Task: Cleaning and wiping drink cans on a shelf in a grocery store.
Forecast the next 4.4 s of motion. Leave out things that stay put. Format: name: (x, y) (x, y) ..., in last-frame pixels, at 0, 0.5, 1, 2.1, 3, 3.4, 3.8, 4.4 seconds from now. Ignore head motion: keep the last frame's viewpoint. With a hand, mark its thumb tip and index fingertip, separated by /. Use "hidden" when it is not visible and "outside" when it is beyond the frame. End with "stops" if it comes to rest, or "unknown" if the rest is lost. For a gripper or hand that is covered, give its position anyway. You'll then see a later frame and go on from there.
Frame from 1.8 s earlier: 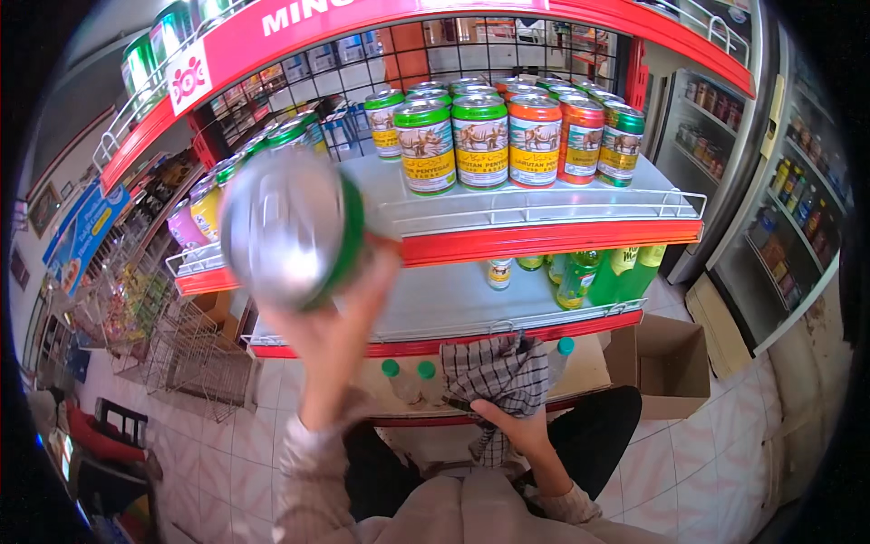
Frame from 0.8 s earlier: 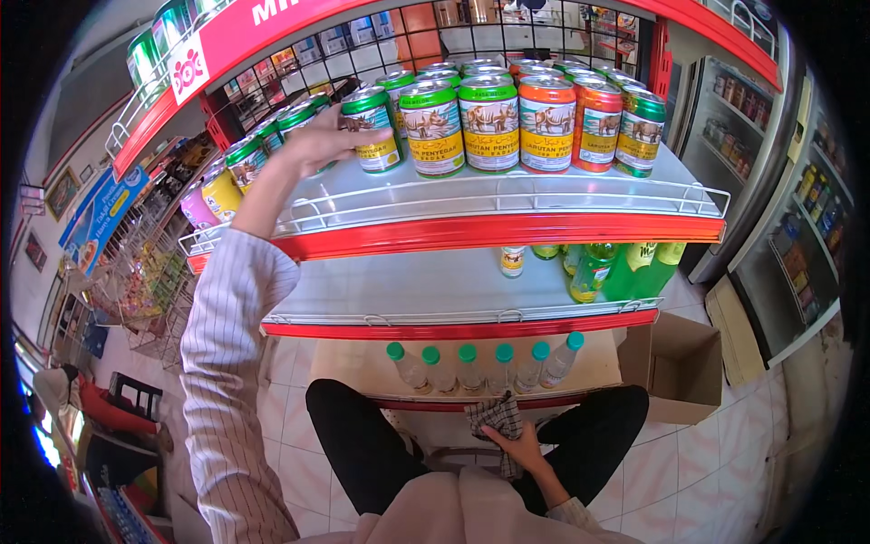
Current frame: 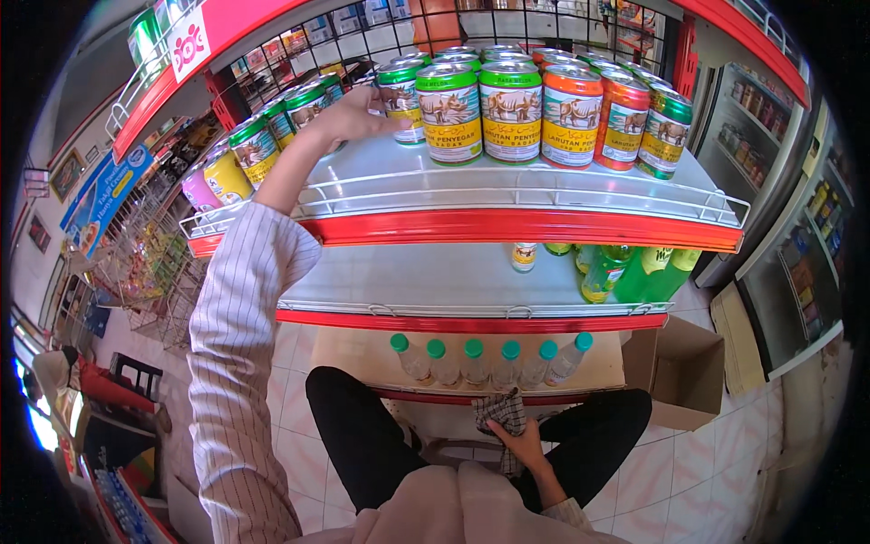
green and yellow drink can: (309, 109) (321, 122) (322, 104) (425, 388) (383, 349) (271, 180) (367, 115) (384, 122)
checkered cloth: (500, 416) (499, 413) (490, 435) (477, 403) (501, 352) (491, 367) (468, 417) (481, 419)
left hand: (409, 124)/(395, 100) (331, 117)/(312, 80) (343, 121)/(304, 76) (462, 409)/(436, 329) (457, 364)/(328, 306) (374, 205)/(256, 153) (405, 110)/(348, 76) (390, 149)/(373, 116)
right hand: (492, 424)/(500, 427) (492, 424)/(498, 423) (494, 431)/(502, 431) (459, 412)/(460, 384) (468, 370)/(479, 346) (489, 373)/(506, 344) (469, 418)/(480, 398) (479, 418)/(491, 404)

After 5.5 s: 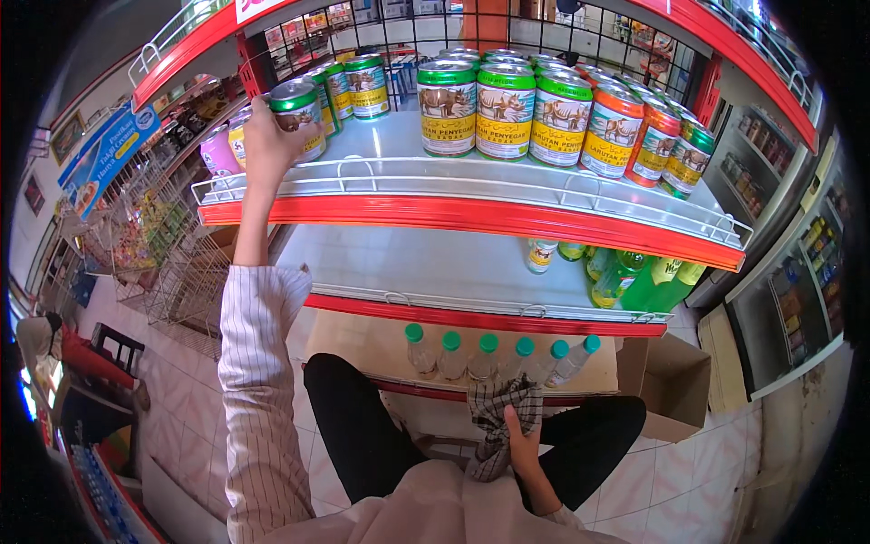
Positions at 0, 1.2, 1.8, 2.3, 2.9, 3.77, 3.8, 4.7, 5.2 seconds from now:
green and yellow drink can: (298, 121) (482, 393) (480, 360) (434, 43) (412, 73) (418, 69) (419, 69) (415, 78) (415, 78)
green and yellow drink can: (367, 87) (367, 87) (367, 87) (367, 87) (367, 87) (367, 87) (367, 87) (392, 80) (388, 73)
checkered cloth: (500, 419) (546, 395) (552, 367) (555, 368) (500, 427) stops
left hand: (321, 122)/(279, 103) (497, 435)/(519, 339) (527, 407)/(455, 280) (406, 127)/(311, 62) (408, 82)/(387, 60) (412, 111)/(400, 90) (411, 112)/(401, 90) (391, 84)/(364, 48) (387, 90)/(349, 53)
right hand: (507, 411)/(513, 396) (522, 412)/(529, 371) (515, 382)/(512, 356) (535, 382)/(566, 352) (490, 434)/(495, 434) (494, 428)/(506, 424) (495, 428)/(507, 424) (498, 427)/(512, 420) (502, 422)/(501, 424)

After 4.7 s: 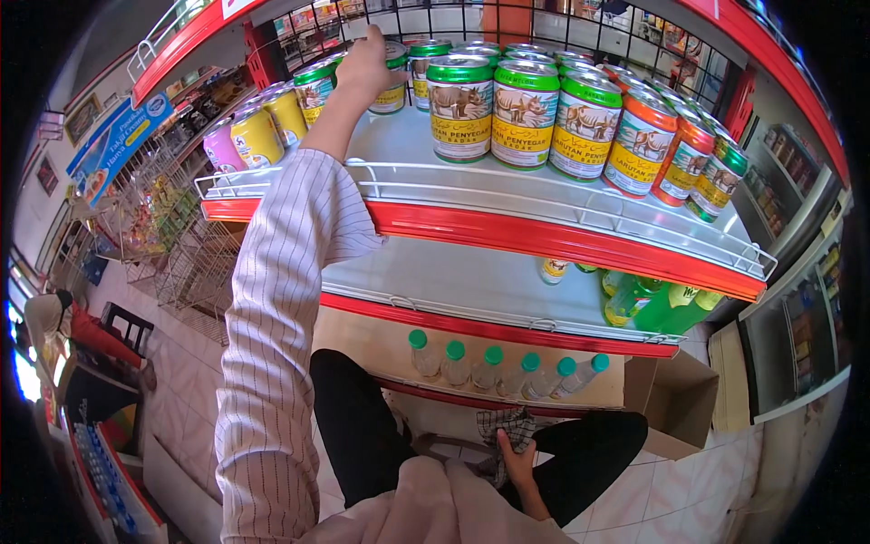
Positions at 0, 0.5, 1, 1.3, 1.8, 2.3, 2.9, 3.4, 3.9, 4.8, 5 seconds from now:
green and yellow drink can: (387, 79) (379, 76) (305, 123) (471, 374) (441, 391) (458, 419) (408, 419) (422, 408) (342, 55) (402, 90) (409, 88)
checkered cloth: (506, 432) (505, 433) (509, 438) (595, 360) (485, 390) (560, 394) (522, 387) (536, 394) (503, 416) (491, 426) (488, 425)
left hand: (401, 77)/(373, 40) (396, 83)/(356, 45) (384, 170)/(292, 91) (474, 392)/(454, 318) (474, 403)/(453, 334) (486, 477)/(473, 377) (490, 450)/(369, 339) (502, 417)/(389, 319) (374, 44)/(323, 28) (407, 130)/(398, 95) (416, 127)/(407, 90)
right hand: (497, 435)/(512, 428) (501, 431)/(500, 432) (511, 439)/(524, 428) (583, 401)/(601, 350) (475, 421)/(478, 375) (546, 418)/(526, 372) (481, 418)/(488, 395) (481, 410)/(504, 380) (487, 429)/(496, 414) (482, 430)/(486, 430) (479, 431)/(484, 432)

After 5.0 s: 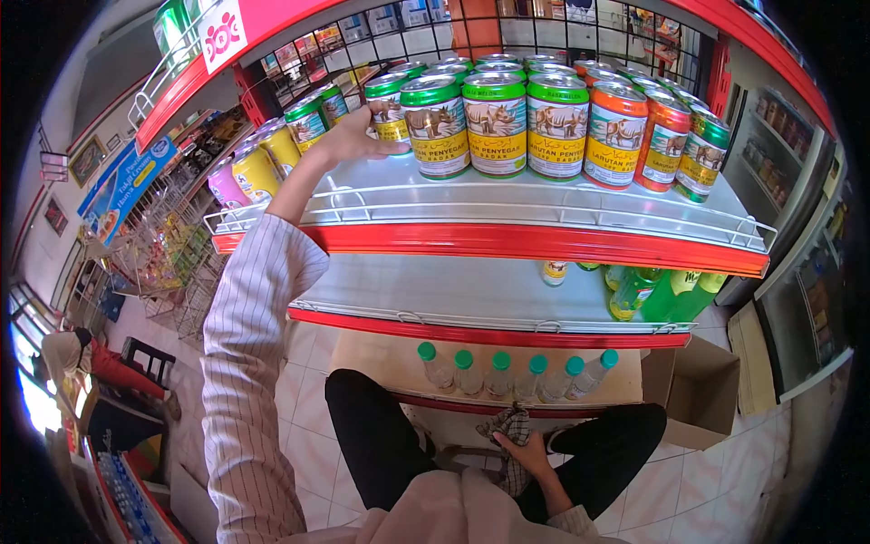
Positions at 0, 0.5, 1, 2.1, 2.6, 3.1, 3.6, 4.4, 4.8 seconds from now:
green and yellow drink can: (307, 124) (307, 124) (320, 133) (429, 348) (512, 400) (431, 382) (444, 379) (350, 120) (365, 135)
checkered cloth: (507, 431) (509, 432) (512, 432) (505, 358) (575, 376) (601, 316) (461, 475) (563, 395) (562, 388)
left hand: (406, 148)/(394, 113) (356, 120)/(335, 86) (336, 129)/(305, 101) (466, 363)/(445, 281) (501, 425)/(498, 339) (497, 466)/(435, 303) (515, 413)/(425, 293) (381, 116)/(341, 93) (387, 147)/(356, 113)
right hand: (498, 438)/(503, 438) (501, 436)/(507, 438) (504, 436)/(507, 437) (462, 408)/(486, 342) (567, 416)/(549, 353) (547, 401)/(549, 357) (513, 404)/(528, 368) (571, 402)/(605, 351) (562, 396)/(604, 349)

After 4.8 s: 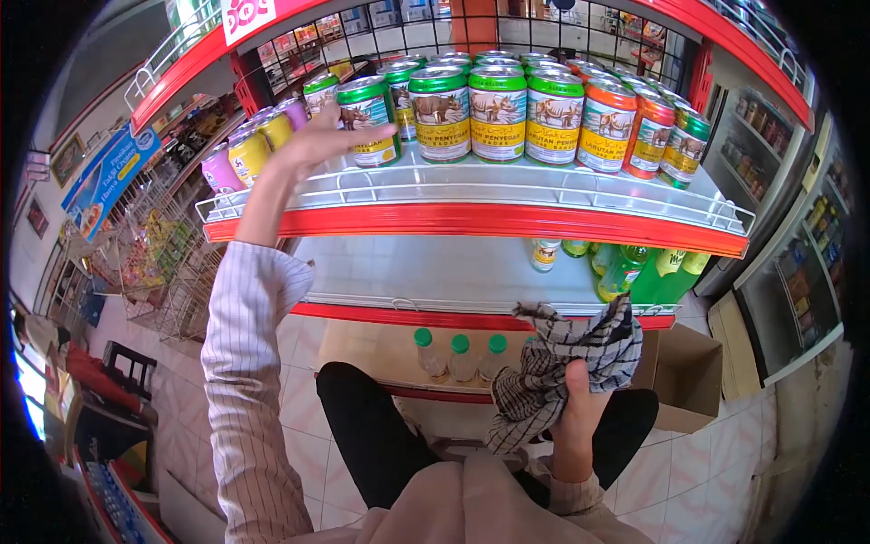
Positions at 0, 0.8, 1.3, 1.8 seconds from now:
green and yellow drink can: (368, 122) (387, 120) stops
green and yellow drink can: (321, 95) (321, 95) (338, 105) (319, 93)
checkered cloth: (564, 362) (555, 361) (559, 363) (548, 374)
left hand: (391, 133)/(357, 102) (349, 121)/(338, 88) (340, 108)/(323, 76) (329, 99)/(303, 72)
right hand: (567, 367)/(600, 324) (551, 361)/(587, 319) (546, 370)/(579, 325) (526, 383)/(563, 339)

